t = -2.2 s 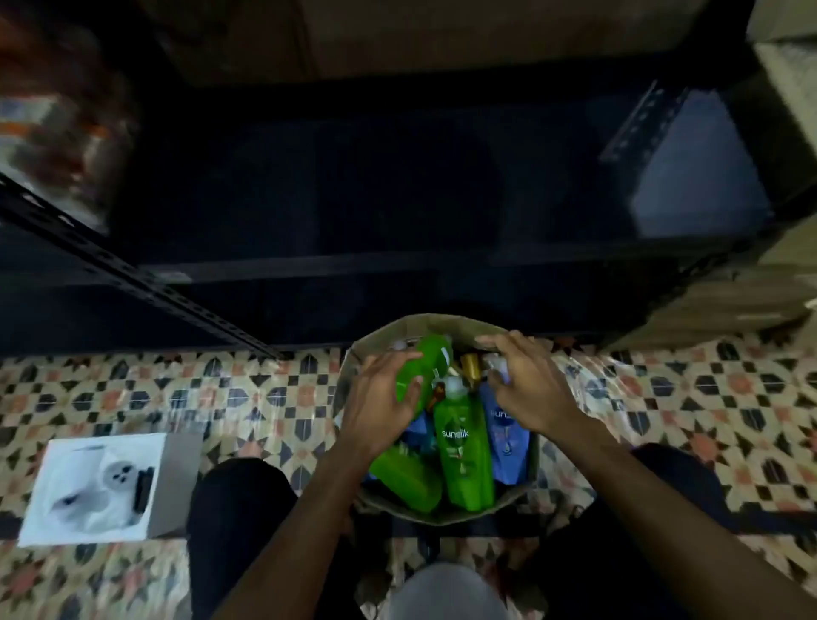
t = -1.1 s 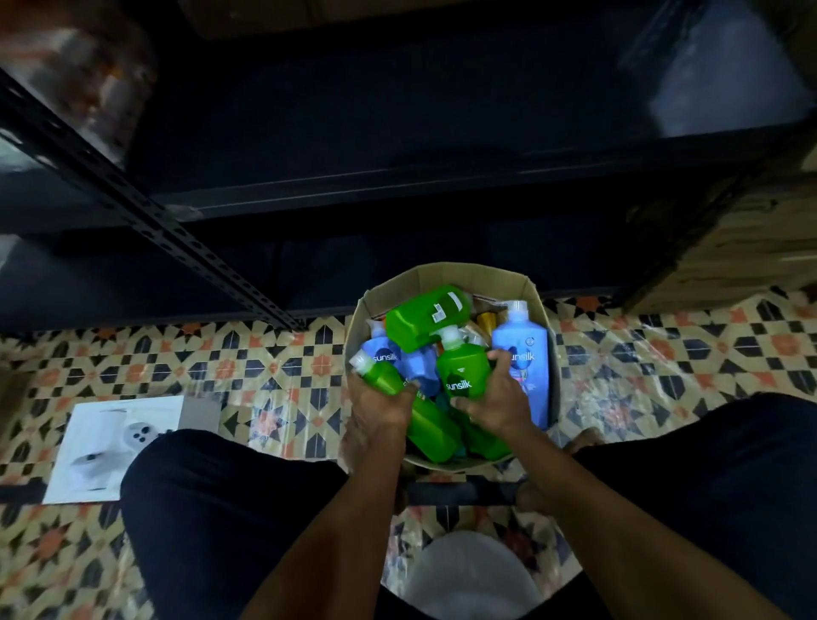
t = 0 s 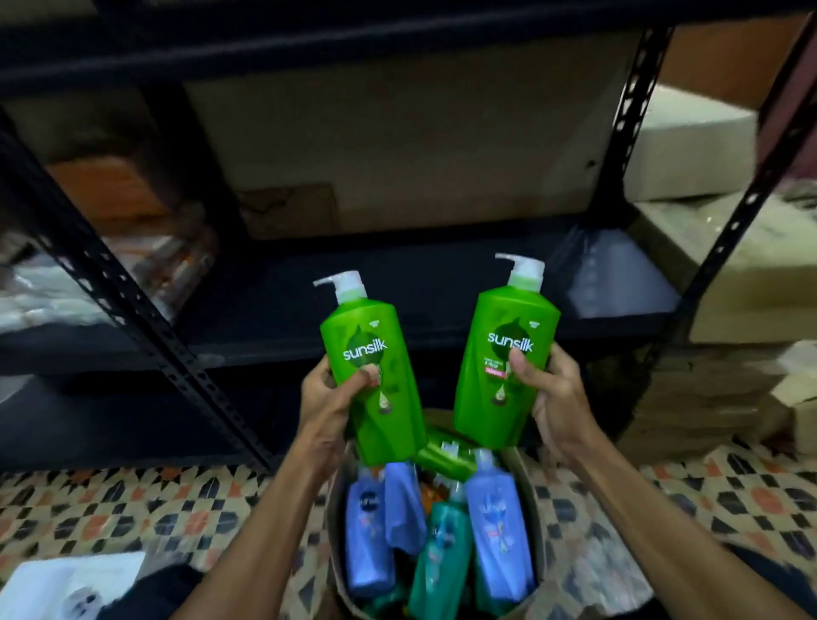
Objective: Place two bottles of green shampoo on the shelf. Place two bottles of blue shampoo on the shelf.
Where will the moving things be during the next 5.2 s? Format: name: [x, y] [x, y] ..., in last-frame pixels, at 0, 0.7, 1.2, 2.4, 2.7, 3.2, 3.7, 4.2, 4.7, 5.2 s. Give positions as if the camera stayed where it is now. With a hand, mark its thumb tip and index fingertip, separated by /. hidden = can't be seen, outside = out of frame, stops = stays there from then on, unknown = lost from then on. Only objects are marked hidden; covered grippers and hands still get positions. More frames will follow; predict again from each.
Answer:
lime green Sunsilk pump bottle: [374, 377] outside outside outside outside outside outside stops
lime green Sunsilk pump bottle: [506, 363] outside outside outside outside outside outside stops
left hand: [381, 374]/[373, 357] outside outside outside outside outside outside [461, 326]/[459, 299] [415, 503]/[396, 480] [432, 490]/[383, 483]
right hand: [505, 352]/[503, 338] outside outside outside outside outside outside [509, 345]/[499, 312] [486, 506]/[510, 478] [466, 526]/[503, 492]

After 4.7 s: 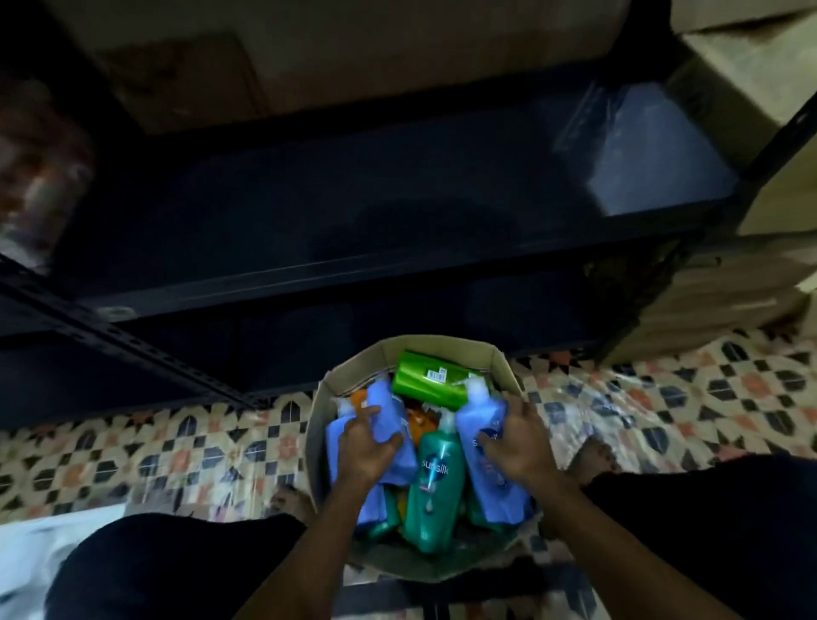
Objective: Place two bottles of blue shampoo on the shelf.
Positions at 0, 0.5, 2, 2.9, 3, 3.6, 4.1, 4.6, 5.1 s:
blue Sunsilk pump bottle: [391, 432] [394, 429] [247, 407] hidden hidden hidden hidden hidden hidden
blue Sunsilk pump bottle: [490, 458] [489, 456] [622, 272] hidden hidden hidden hidden hidden outside
left hand: [401, 438]/[379, 414] [420, 419]/[366, 415] [269, 307]/[374, 235] unknown
right hand: [480, 437]/[505, 402] [459, 458]/[497, 418] [527, 124]/[518, 176] unknown

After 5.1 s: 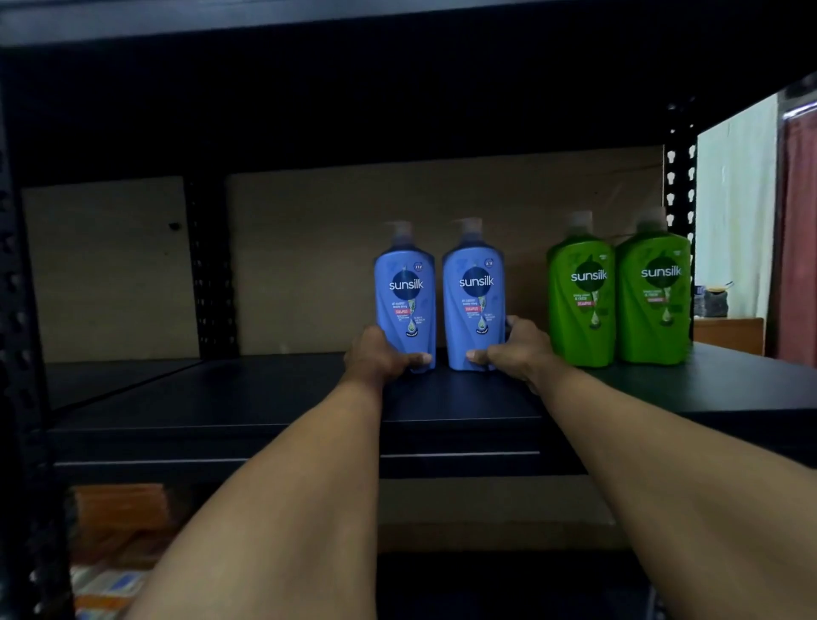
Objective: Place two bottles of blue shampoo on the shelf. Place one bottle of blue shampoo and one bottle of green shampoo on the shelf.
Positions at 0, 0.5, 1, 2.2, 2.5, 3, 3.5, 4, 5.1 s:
blue Sunsilk pump bottle: hidden hidden hidden outside outside outside outside outside [418, 314]
teal green Sunsilk pump bottle: hidden hidden hidden outside outside outside outside outside [573, 311]
left hand: [437, 358]/[402, 347] [436, 360]/[407, 351] [413, 357]/[379, 306] outside outside outside outside outside [469, 338]/[402, 308]
right hand: [463, 359]/[488, 330] [462, 360]/[492, 331] [477, 360]/[509, 288] outside outside outside outside outside [517, 330]/[555, 295]

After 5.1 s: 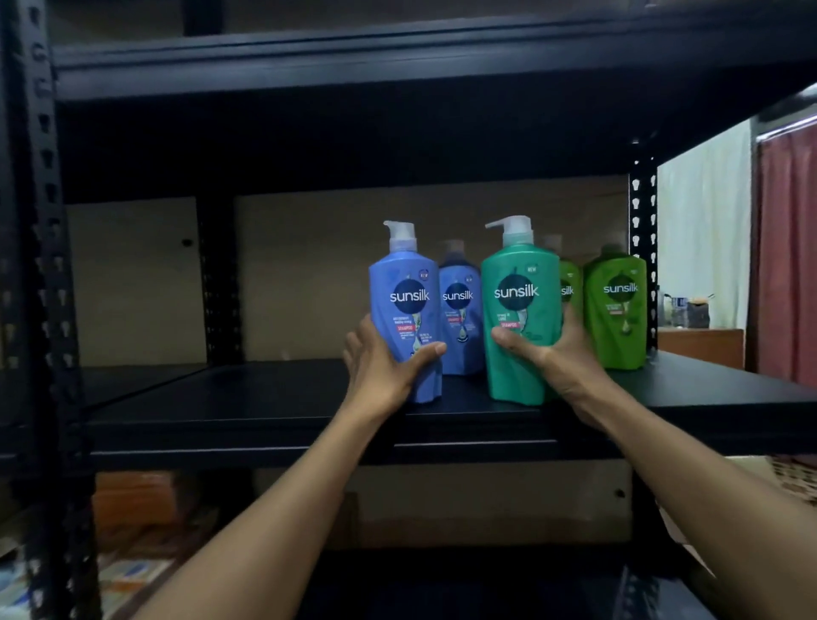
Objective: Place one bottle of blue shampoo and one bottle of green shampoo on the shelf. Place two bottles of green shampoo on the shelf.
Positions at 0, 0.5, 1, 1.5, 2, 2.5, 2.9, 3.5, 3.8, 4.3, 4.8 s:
blue Sunsilk pump bottle: [407, 323] [424, 321] [426, 319] stops
teal green Sunsilk pump bottle: [522, 322] [520, 321] [521, 320] [521, 320] [506, 321] [316, 329] [284, 324] [288, 322] [285, 323] [260, 332] [260, 332]
left hand: [450, 344]/[394, 319] [460, 338]/[402, 337] [474, 340]/[403, 336] [468, 370]/[402, 335] [409, 388]/[385, 363] [210, 392]/[219, 394] [208, 389]/[212, 392] [203, 385]/[188, 418] [201, 387]/[208, 396] [253, 450]/[256, 405] outside
right hand: [488, 337]/[524, 308] [498, 335]/[518, 306] [500, 334]/[527, 306] [499, 348]/[522, 315] [487, 343]/[520, 315] [293, 355]/[339, 330] [258, 349]/[302, 330] [265, 343]/[307, 328] [266, 347]/[332, 327] [274, 409]/[302, 339] outside

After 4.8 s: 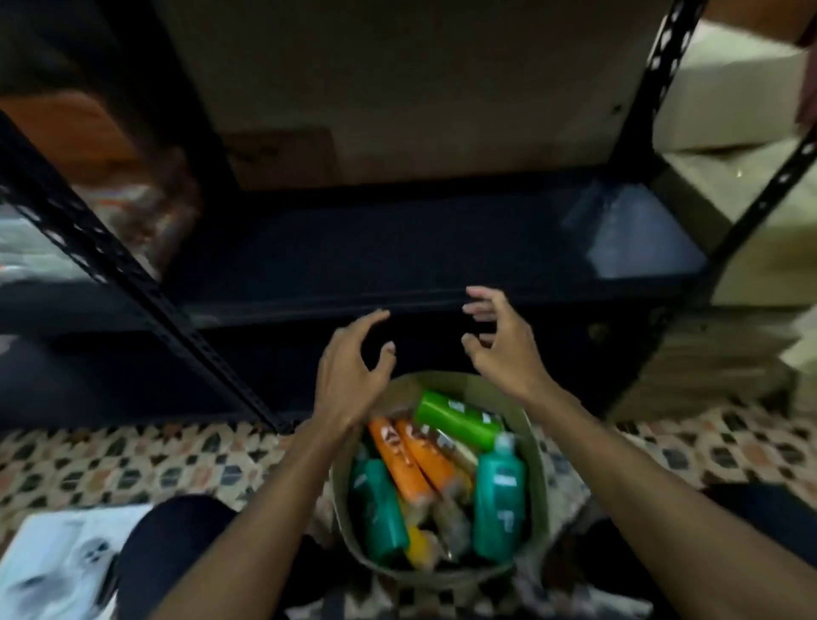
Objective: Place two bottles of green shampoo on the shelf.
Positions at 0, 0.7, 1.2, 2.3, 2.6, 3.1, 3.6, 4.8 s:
teal green Sunsilk pump bottle: [379, 508] [380, 500] [377, 502] [346, 368] outside hidden hidden outside
teal green Sunsilk pump bottle: [499, 502] [494, 488] [480, 488] [444, 371] hidden hidden hidden outside
left hand: [391, 346]/[387, 312] [401, 491]/[369, 477] [412, 503]/[354, 481] [380, 360]/[369, 344] [227, 86]/[205, 57] outside outside outside
right hand: [467, 338]/[469, 295] [487, 477]/[526, 458] [452, 512]/[505, 474] [432, 343]/[423, 342] outside unknown

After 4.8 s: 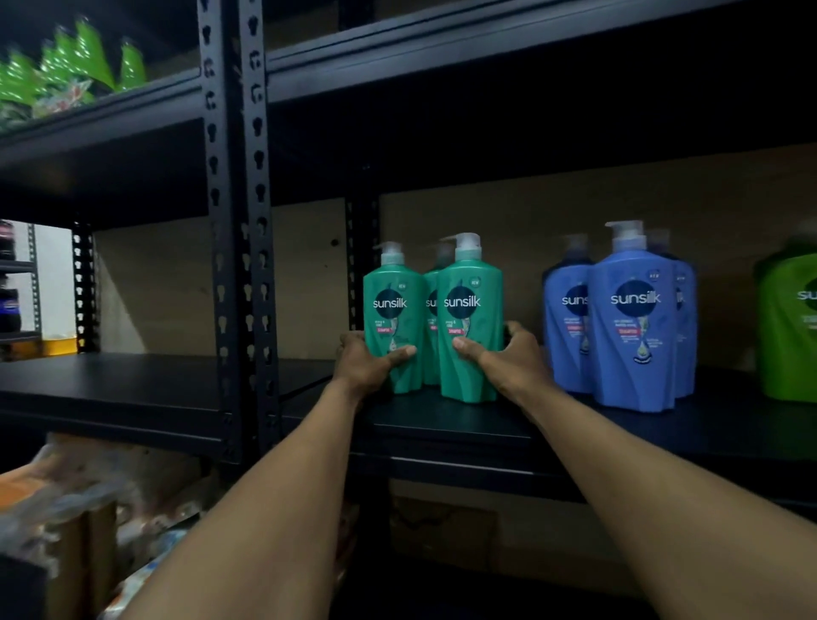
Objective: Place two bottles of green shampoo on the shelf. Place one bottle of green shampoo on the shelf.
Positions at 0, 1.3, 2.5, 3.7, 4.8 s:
teal green Sunsilk pump bottle: [394, 327] [398, 327] hidden hidden [424, 329]
lime green Sunsilk pump bottle: outside outside outside outside [801, 337]
left hand: [418, 346]/[376, 341] [417, 356]/[386, 345] outside outside outside/[752, 290]
right hand: [453, 341]/[484, 332] [443, 339]/[485, 337] outside outside outside

